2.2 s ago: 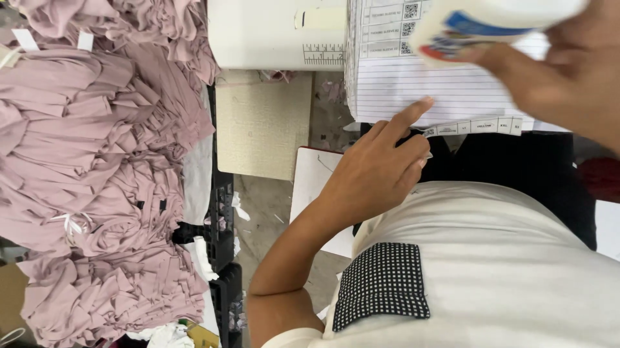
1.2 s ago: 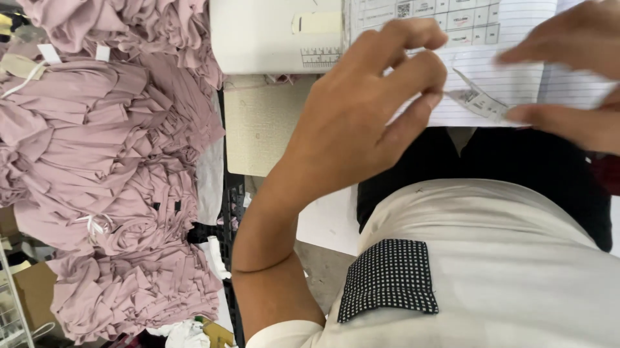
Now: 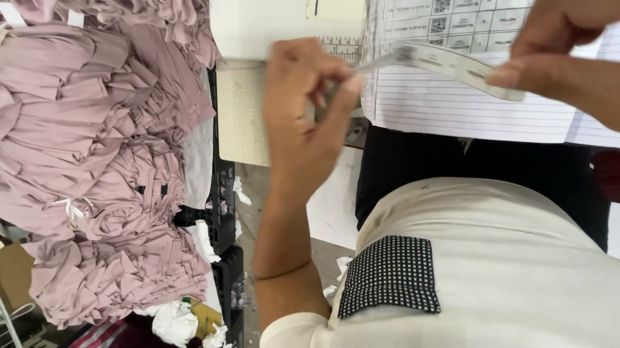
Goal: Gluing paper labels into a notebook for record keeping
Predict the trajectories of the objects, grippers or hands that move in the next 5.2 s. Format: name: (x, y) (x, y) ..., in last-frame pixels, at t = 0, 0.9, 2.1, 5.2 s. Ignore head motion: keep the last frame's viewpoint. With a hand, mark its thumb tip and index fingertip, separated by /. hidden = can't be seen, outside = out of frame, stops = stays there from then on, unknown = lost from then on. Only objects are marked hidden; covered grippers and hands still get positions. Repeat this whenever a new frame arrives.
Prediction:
paper label strip with QR code: (441, 61) (456, 69) (451, 69) (481, 71)
left hand: (357, 77)/(354, 85) (391, 56)/(365, 39) (400, 70)/(355, 29) (537, 101)/(595, 87)
right hand: (484, 74)/(533, 80) (507, 56)/(541, 64) (502, 59)/(537, 64) unknown

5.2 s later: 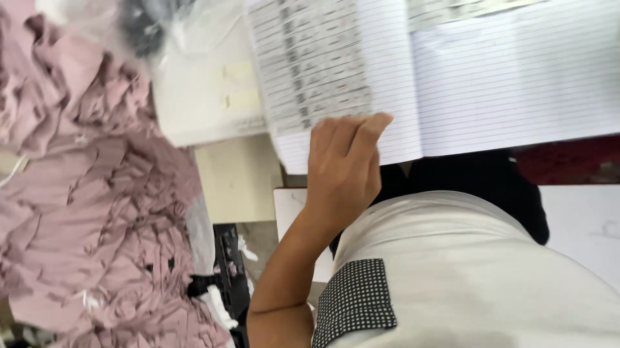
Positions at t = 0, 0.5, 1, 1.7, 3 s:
paper label strip with QR code: hidden hidden hidden (582, 45) (463, 58)
left hand: (363, 135)/(388, 119) (427, 123)/(448, 103) (525, 70)/(530, 33) (539, 84)/(544, 84) (410, 63)/(398, 69)

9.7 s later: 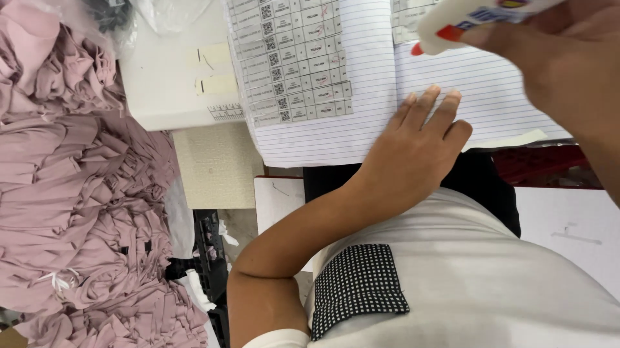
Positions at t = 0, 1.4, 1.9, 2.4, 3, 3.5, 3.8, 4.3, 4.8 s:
white Elmer's glue bottle: (489, 14) (563, 8) hidden hidden hidden hidden hidden hidden hidden
paper label strip with QR code: (506, 140) (500, 143) (468, 69) (468, 46) (459, 46) (455, 45) (455, 41) stops
left hand: (449, 131)/(452, 132) (439, 134)/(448, 137) (423, 68)/(425, 70) (415, 44)/(417, 40) (421, 87)/(414, 49) (422, 93)/(408, 38) (445, 96)/(441, 32) (444, 97)/(431, 33) (413, 92)/(406, 43)
right hand: (467, 19)/(492, 35) (555, 10)/(570, 5) unknown

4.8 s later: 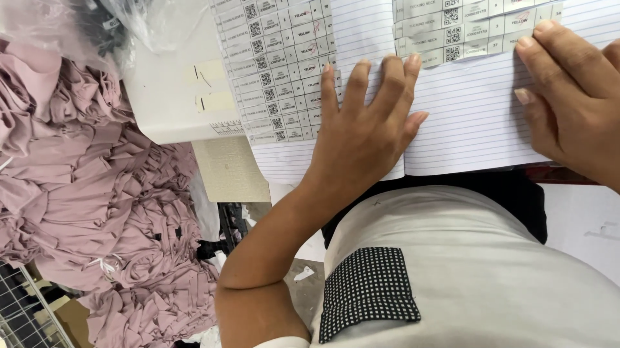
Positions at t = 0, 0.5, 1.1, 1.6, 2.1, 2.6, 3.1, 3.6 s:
white Elmer's glue bottle: hidden hidden hidden hidden hidden (535, 54) (532, 53) outside
paper label strip with QR code: (475, 49) (473, 50) (462, 47) stops
left hand: (423, 112)/(413, 62) (421, 110)/(409, 57) (517, 147)/(523, 107) (471, 168)/(489, 145) (456, 152)/(476, 132) (454, 149)/(469, 130) stops
right hand: (526, 86)/(523, 44) (520, 87)/(521, 49) outside unknown

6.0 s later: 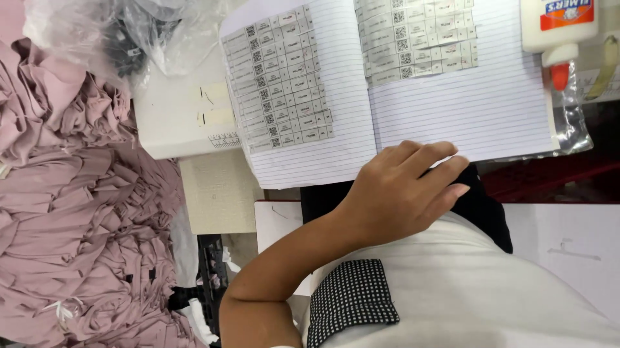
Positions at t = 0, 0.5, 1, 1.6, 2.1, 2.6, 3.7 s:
left hand: (465, 184)/(462, 165) (455, 186)/(455, 168) (354, 122)/(359, 109) (402, 132)/(392, 95) (405, 139)/(392, 92) (411, 138)/(390, 90) (420, 140)/(409, 88)

